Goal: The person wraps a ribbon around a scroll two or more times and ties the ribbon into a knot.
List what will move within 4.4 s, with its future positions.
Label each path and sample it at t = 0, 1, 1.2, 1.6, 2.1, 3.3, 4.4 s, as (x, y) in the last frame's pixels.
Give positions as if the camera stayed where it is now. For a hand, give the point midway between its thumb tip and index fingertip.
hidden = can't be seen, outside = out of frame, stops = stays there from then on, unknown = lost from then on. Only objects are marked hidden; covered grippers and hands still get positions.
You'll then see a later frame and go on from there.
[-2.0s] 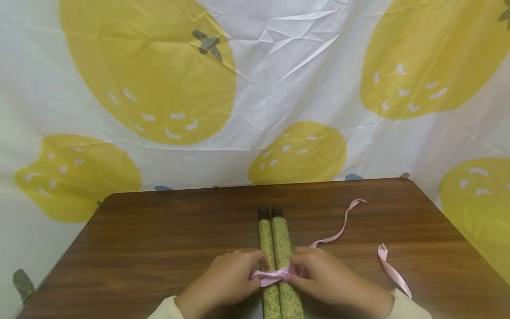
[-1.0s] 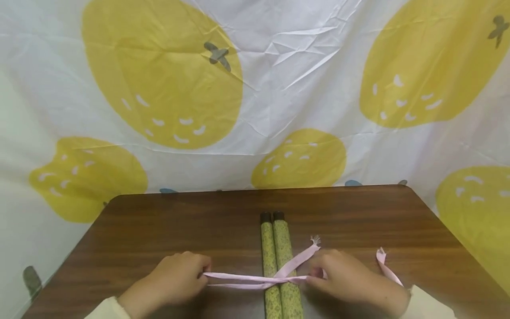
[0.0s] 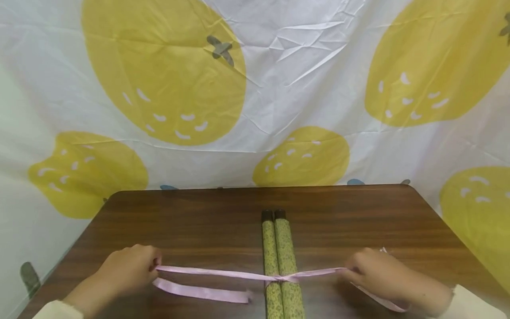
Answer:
left hand: (158, 264) (135, 273) (135, 275) (136, 279) unknown
right hand: (335, 269) (363, 271) (364, 271) (365, 273) (359, 273) (325, 273) (354, 263)

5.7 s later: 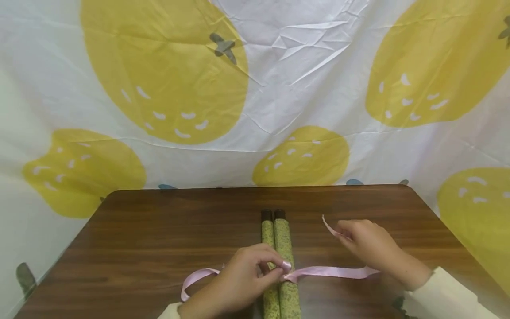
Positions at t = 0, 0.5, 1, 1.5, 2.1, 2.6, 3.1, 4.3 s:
pink satin ribbon: (292, 276) (292, 276) (292, 276) (285, 275) (288, 275) (286, 278) (281, 277) (281, 272)
left hand: (282, 263) (281, 265) (281, 265) (279, 262) (279, 262) (278, 259) (265, 232) (240, 254)
right hand: (326, 234) (273, 229) (271, 230) (278, 255) (279, 254) (281, 257) (283, 255) (287, 246)

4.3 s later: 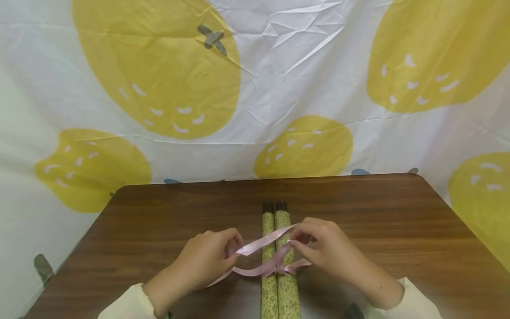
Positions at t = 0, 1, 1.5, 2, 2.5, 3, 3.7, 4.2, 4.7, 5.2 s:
left hand: (238, 246) (305, 314) (298, 288) (281, 239) (281, 243) (277, 243) (274, 240) (266, 233) (262, 233) (258, 232)
right hand: (283, 238) (284, 238) (284, 237) (283, 240) (280, 243) (286, 257) (298, 300) (347, 301) (371, 290) (387, 274)

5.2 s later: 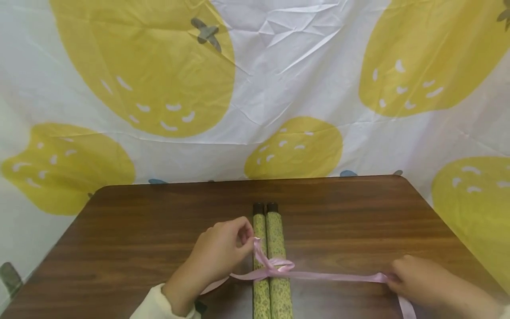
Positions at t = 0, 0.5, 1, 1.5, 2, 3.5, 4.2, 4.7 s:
left hand: (251, 234) (244, 243) (238, 255) (239, 256) (258, 247) (271, 252) (266, 251) (267, 251)
right hand: (376, 273) (382, 264) (351, 253) (282, 250) (278, 255) (273, 254) (274, 260) (269, 257)

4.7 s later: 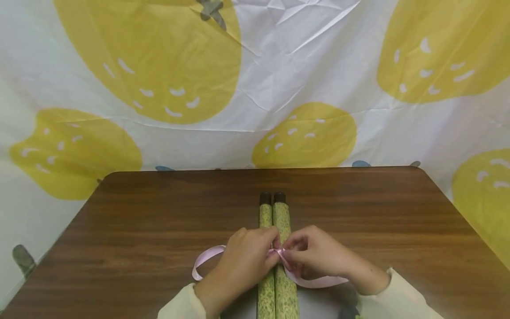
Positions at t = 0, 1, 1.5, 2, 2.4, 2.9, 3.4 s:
left hand: (272, 243) (259, 239) (260, 245) (257, 246) (251, 248) (245, 246) (235, 250)
right hand: (275, 249) (280, 243) (285, 238) (289, 235) (293, 234) (298, 240) (304, 243)

